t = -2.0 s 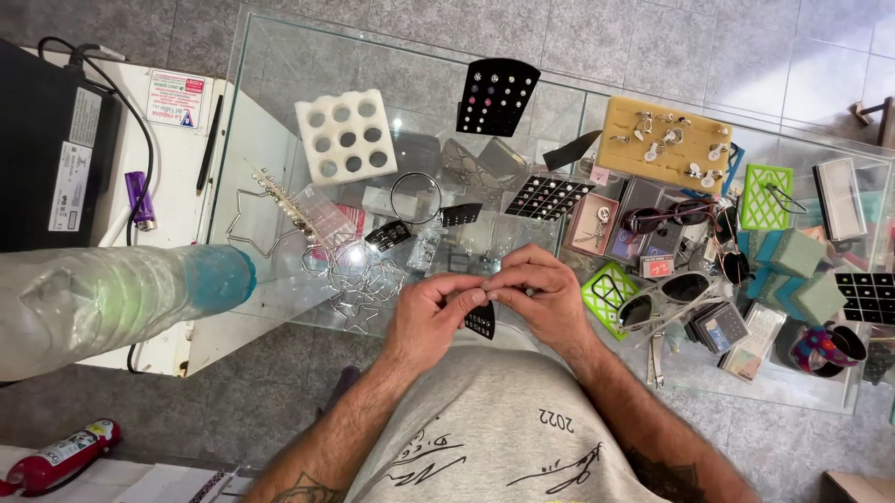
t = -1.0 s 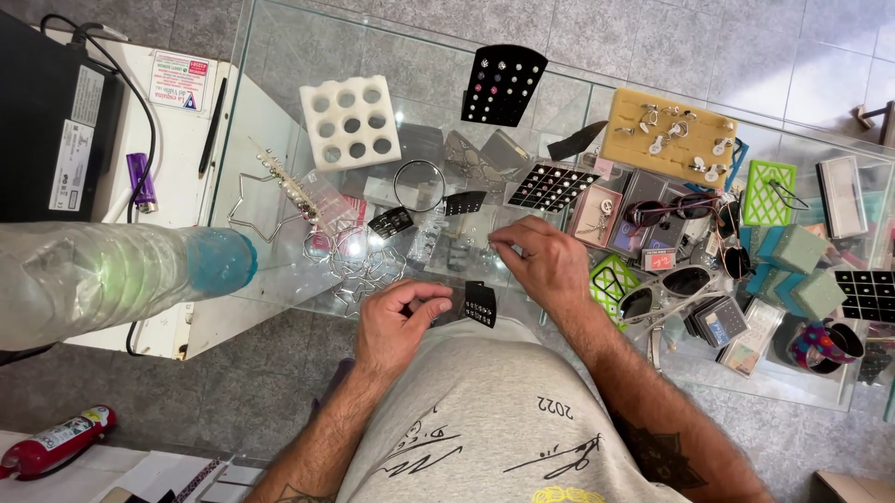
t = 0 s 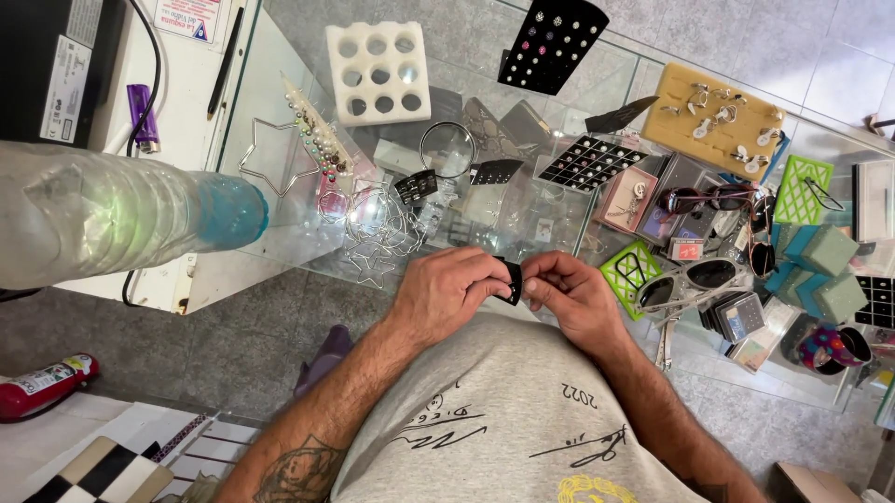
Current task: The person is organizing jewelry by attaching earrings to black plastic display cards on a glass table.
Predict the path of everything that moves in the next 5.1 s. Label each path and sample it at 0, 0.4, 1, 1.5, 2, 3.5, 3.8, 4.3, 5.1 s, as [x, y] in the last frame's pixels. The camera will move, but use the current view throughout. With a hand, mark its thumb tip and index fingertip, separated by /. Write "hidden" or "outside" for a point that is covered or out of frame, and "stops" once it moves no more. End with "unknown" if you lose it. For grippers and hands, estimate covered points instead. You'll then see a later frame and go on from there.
small black earring display card: [510, 282] [512, 284] [507, 279] [525, 301] [533, 320] [540, 324] [533, 328] [546, 339] [543, 327]
left hand: [511, 277]/[509, 280] [513, 279]/[510, 279] [520, 276]/[521, 255] [528, 317]/[520, 297] [539, 321]/[526, 304] [549, 330]/[533, 313] [550, 340]/[533, 323] [543, 341]/[529, 324] [541, 324]/[526, 302]
right hand: [525, 282]/[524, 274] [521, 283]/[519, 275] [526, 278]/[523, 272] [535, 300]/[536, 294] [531, 316]/[531, 311] [537, 327]/[537, 320] [534, 333]/[537, 332] [551, 332]/[550, 327] [545, 320]/[547, 321]

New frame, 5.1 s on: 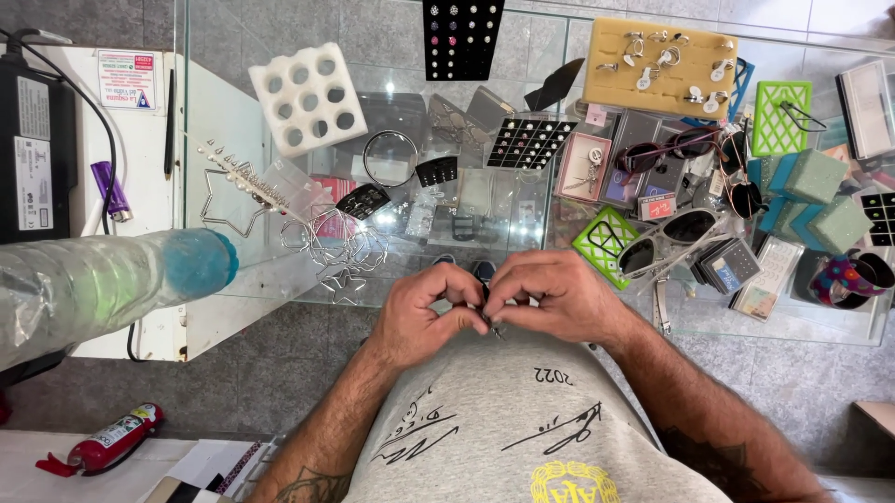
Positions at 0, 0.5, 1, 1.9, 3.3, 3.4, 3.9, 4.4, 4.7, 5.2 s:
small black earring display card: [489, 319] [470, 283] [462, 277] [456, 279] [449, 283] [450, 285] [455, 288] stops
left hand: [492, 315]/[474, 296] [478, 284]/[467, 260] [447, 241]/[446, 223] [445, 247]/[442, 234] [440, 281]/[443, 275] [442, 279]/[446, 274] [449, 276]/[453, 270] [453, 272]/[457, 268] [454, 271]/[457, 268] [460, 267]/[459, 260]
right hand: [485, 312]/[488, 312] [487, 214]/[485, 206] [464, 217]/[467, 212] [450, 249]/[455, 247] [472, 213]/[472, 209] [481, 241]/[481, 234] [489, 276]/[487, 268] [485, 279]/[483, 270] stops

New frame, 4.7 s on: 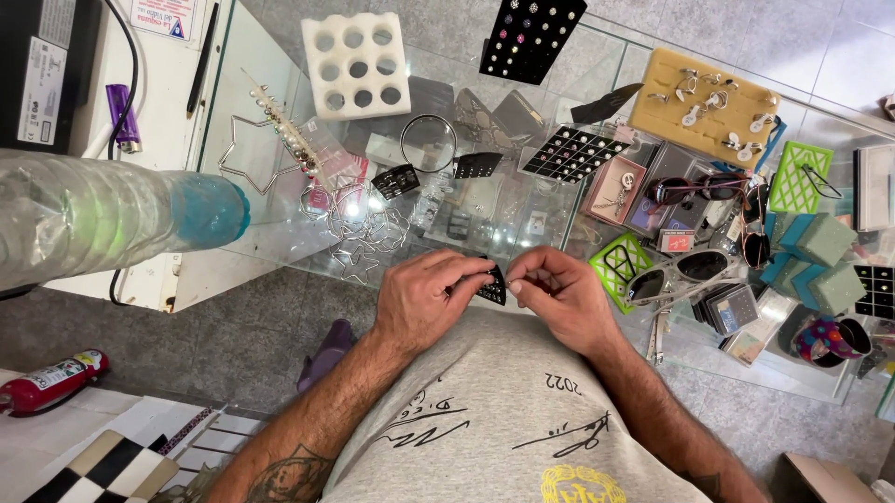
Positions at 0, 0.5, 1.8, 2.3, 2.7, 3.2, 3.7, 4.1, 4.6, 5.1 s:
small black earring display card: [492, 285] [484, 286] [491, 299] [501, 307] [504, 309] [503, 321] [508, 330] [504, 338] [499, 358] [512, 377]
left hand: [486, 269]/[492, 266] [491, 266]/[491, 259] [499, 287]/[497, 278] [506, 295]/[498, 282] [511, 297]/[502, 283] [512, 309]/[504, 297] [513, 311]/[510, 300] [513, 320]/[512, 308] [512, 344]/[511, 327] [528, 365]/[523, 348]
right hand: [511, 283]/[510, 274] [510, 283]/[510, 276] [516, 284]/[517, 276] [509, 295]/[511, 288] [509, 295]/[512, 290] [518, 311]/[516, 307] [524, 303]/[524, 307] [524, 298]/[525, 315] [529, 317]/[522, 341] [542, 361]/[545, 367]

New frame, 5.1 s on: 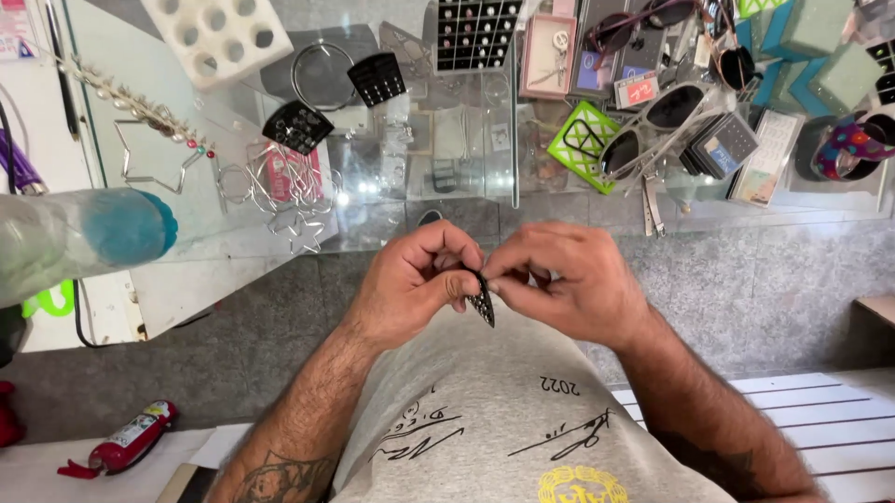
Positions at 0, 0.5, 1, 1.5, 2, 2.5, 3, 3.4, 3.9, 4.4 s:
small black earring display card: [481, 300] [463, 251] [420, 210] [412, 205] stops
left hand: [484, 280]/[478, 265] [466, 233]/[460, 220] [415, 192]/[412, 181] [380, 176]/[387, 163] [367, 176]/[366, 168] [362, 135]/[357, 124] [327, 173]/[325, 161] [333, 199]/[329, 186] [345, 206]/[346, 192] [358, 208]/[360, 192]
right hand: [485, 268]/[487, 273] [460, 229]/[463, 223] [435, 165]/[432, 157] [405, 128]/[394, 119] [388, 121]/[388, 124] [401, 142]/[406, 146] [408, 130]/[406, 121] [399, 128]/[404, 124] [397, 126]/[402, 127] [436, 168]/[436, 164]

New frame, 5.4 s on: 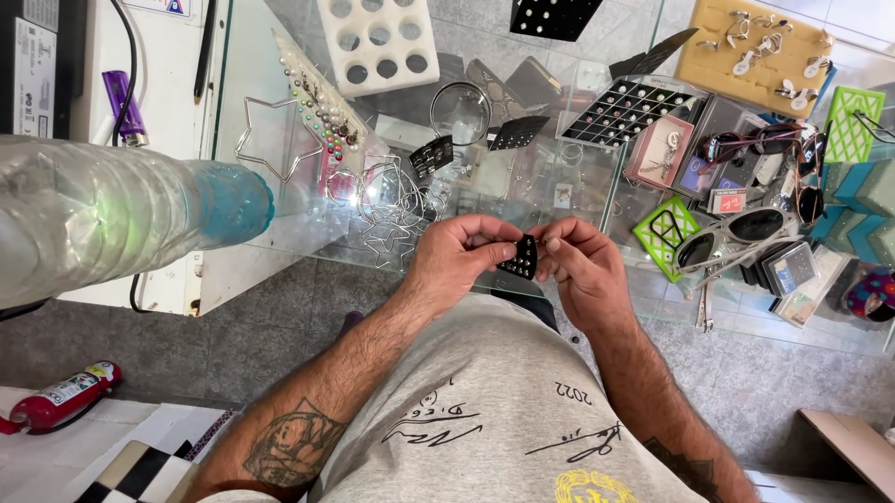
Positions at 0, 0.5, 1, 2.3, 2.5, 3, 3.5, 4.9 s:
small black earring display card: [519, 257] [522, 256] [523, 257] [528, 305] [529, 309] [533, 316] [534, 326] [516, 255]
left hand: [519, 249]/[519, 231] [513, 243]/[518, 228] [515, 244]/[525, 233] [524, 296]/[525, 265] [527, 304]/[529, 272] [530, 307]/[532, 279] [524, 311]/[527, 284] [507, 247]/[511, 223]
right hand: [549, 242]/[547, 242] [548, 239]/[547, 239] [544, 238]/[544, 239] [536, 292]/[539, 288] [539, 293]/[539, 290] [533, 301]/[536, 297] [528, 309]/[534, 306] [528, 180]/[524, 175]

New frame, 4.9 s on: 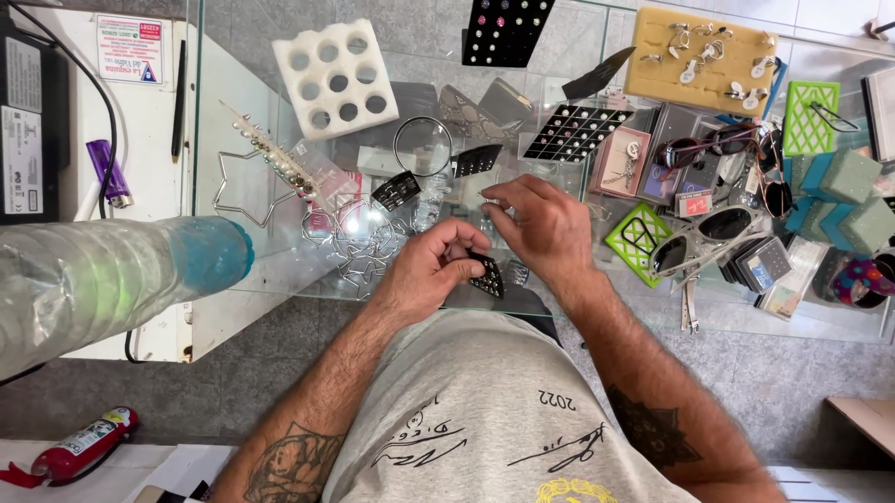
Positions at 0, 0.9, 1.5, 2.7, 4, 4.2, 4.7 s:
left hand: [479, 268]/[482, 244] [482, 198]/[479, 194] [506, 239]/[502, 228] [465, 274]/[468, 262] [486, 271]/[459, 247] stops
right hand: [492, 201]/[487, 197] [517, 202]/[520, 199] [511, 233]/[521, 229] [515, 253]/[518, 246] [499, 270]/[499, 258] stops

